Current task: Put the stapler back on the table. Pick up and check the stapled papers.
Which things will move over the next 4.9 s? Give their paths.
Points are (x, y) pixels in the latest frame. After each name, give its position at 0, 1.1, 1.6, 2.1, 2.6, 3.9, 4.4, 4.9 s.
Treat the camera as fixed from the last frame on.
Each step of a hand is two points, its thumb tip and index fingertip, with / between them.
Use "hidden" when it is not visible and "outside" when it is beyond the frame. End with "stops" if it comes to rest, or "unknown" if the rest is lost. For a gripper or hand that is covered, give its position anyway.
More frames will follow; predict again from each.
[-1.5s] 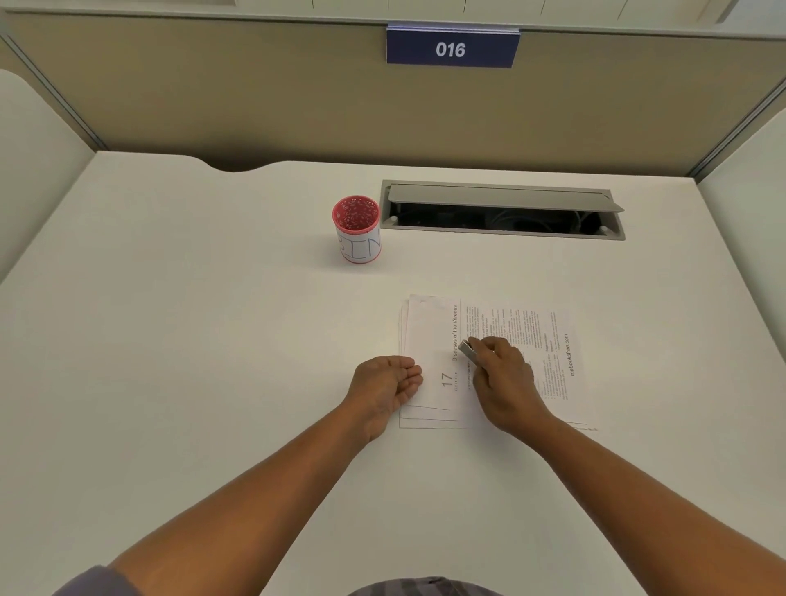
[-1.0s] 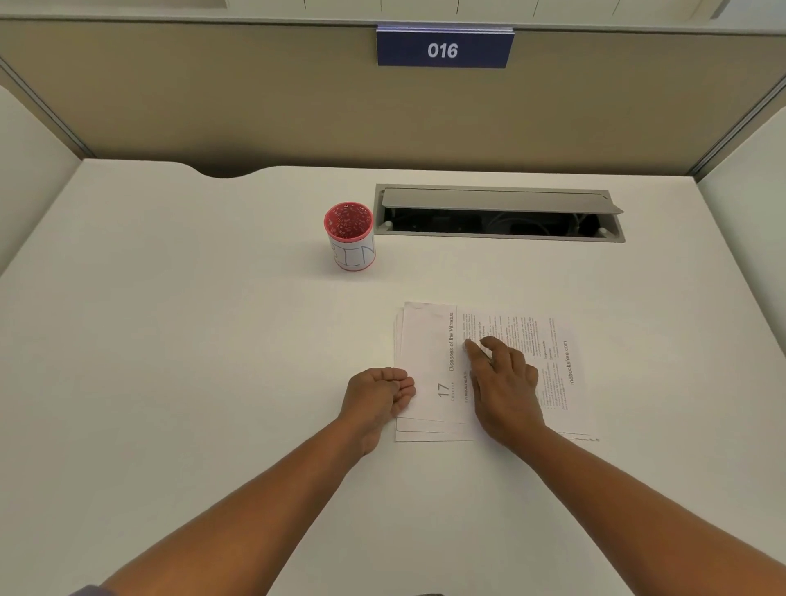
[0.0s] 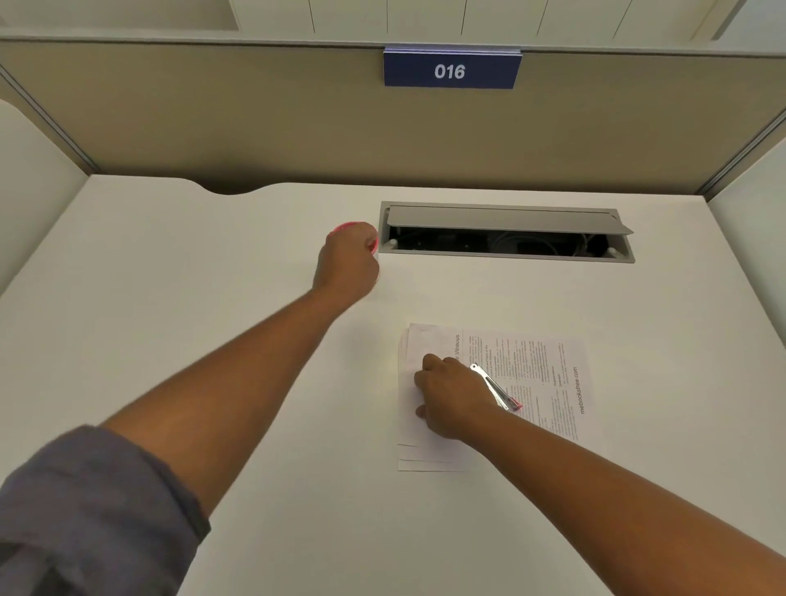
stack of printed papers: (497, 397) (495, 399) (461, 471) (432, 456) (435, 456) (453, 436) (465, 389) (467, 406)
small silver and pink stapler: (496, 390) (480, 386) (526, 372) (551, 376) (567, 395) stops
left hand: (355, 259)/(372, 254) (432, 412)/(415, 368) (393, 391)/(432, 369) (426, 410)/(439, 359) (385, 412)/(358, 388) (401, 410)/(408, 400) (397, 351)/(412, 337) (411, 368)/(399, 318)
right hand: (418, 405)/(426, 389) (478, 400)/(476, 369) (525, 389)/(528, 363) (536, 397)/(549, 367) (460, 443)/(481, 401) (497, 442)/(514, 399) (509, 414)/(517, 383) (508, 413)/(509, 397)

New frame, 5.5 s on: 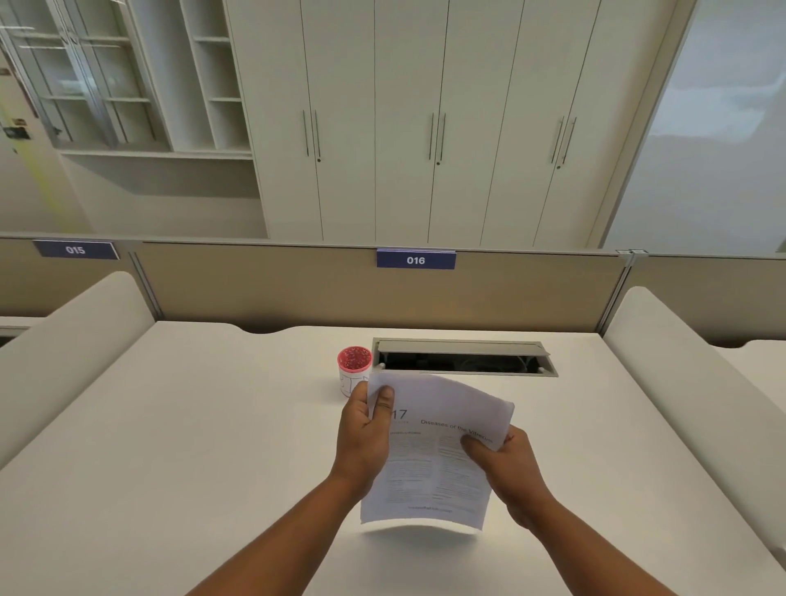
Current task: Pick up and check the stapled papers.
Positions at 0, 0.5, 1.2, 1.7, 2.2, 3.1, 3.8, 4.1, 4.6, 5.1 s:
stack of printed papers: (431, 452) (433, 467) (417, 473) (398, 510) (398, 521) (391, 528) (396, 540) (397, 544) (394, 547) (390, 550)
left hand: (387, 387)/(396, 385) (394, 402)/(402, 393) (398, 396)/(408, 401) (426, 429)/(424, 433) (421, 438)/(427, 432) (412, 449)/(419, 444) (423, 453)/(421, 445) (426, 447)/(427, 444) (425, 446)/(429, 436) (423, 447)/(425, 435)
right hand: (465, 440)/(458, 432) (464, 464)/(457, 450) (473, 436)/(489, 408) (448, 431)/(437, 438) (443, 447)/(436, 453) (448, 451)/(440, 438) (434, 444)/(425, 450) (432, 442)/(424, 448) (431, 442)/(423, 451) (429, 446)/(421, 442)

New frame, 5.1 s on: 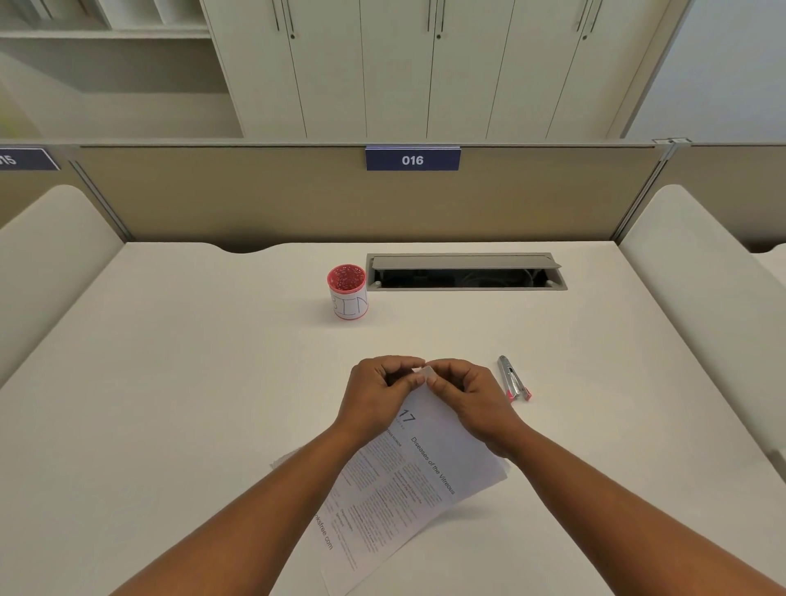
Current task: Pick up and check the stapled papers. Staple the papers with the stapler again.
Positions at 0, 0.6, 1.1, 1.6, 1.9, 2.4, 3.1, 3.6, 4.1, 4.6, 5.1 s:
stack of printed papers: (388, 476) (394, 478) (395, 467) (396, 470) (398, 469) (392, 476) (409, 473) (413, 472) (407, 468) (400, 459) (408, 463)
small silver and pink stapler: (512, 379) (512, 379) (512, 379) (512, 379) (512, 379) (512, 379) (512, 379) (512, 379) (512, 379) (507, 368) (458, 351)
left hand: (421, 374)/(424, 361) (421, 371)/(418, 373) (420, 367)/(426, 358) (417, 375)/(425, 355) (418, 374)/(422, 352) (414, 377)/(417, 352) (410, 385)/(401, 403) (420, 389)/(407, 406) (414, 391)/(406, 408) (407, 384)/(398, 398) (411, 385)/(403, 402)
right hand: (428, 373)/(420, 369) (431, 375)/(425, 375) (434, 370)/(426, 373) (440, 371)/(431, 372) (442, 369)/(423, 368) (436, 380)/(442, 350) (447, 373)/(437, 386) (454, 367)/(465, 387) (459, 367)/(451, 376) (495, 383)/(512, 378) (453, 353)/(457, 346)

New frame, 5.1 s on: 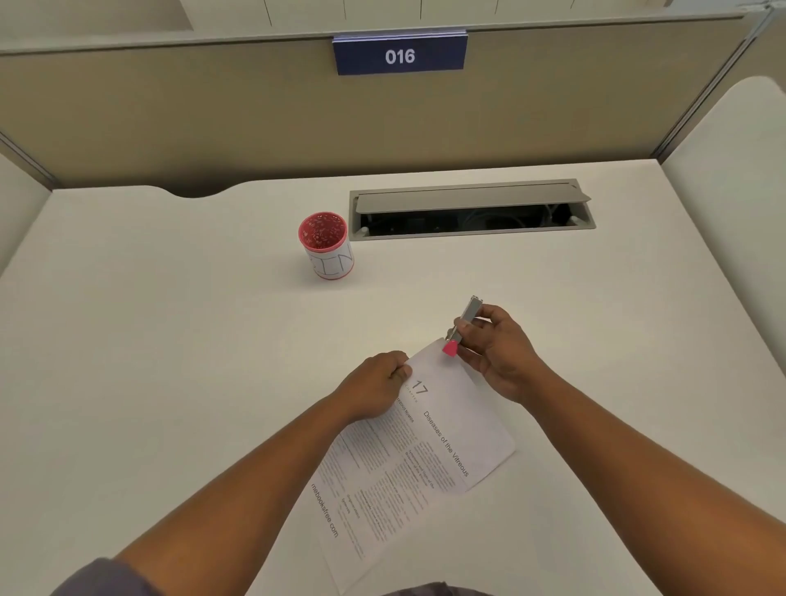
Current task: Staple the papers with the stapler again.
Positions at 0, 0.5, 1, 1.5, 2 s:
stack of printed papers: (405, 455) (409, 456) (401, 451) (417, 397) (426, 371)
small silver and pink stapler: (463, 326) (453, 333) (481, 324) (524, 342) (533, 353)
left hand: (406, 365)/(397, 384) (410, 366)/(404, 385) (394, 358)/(385, 378) (357, 338)/(368, 354) (364, 322)/(376, 324)
right hand: (457, 326)/(462, 316) (448, 332)/(452, 322) (477, 321)/(486, 309) (526, 356)/(524, 350) (467, 357)/(475, 324)

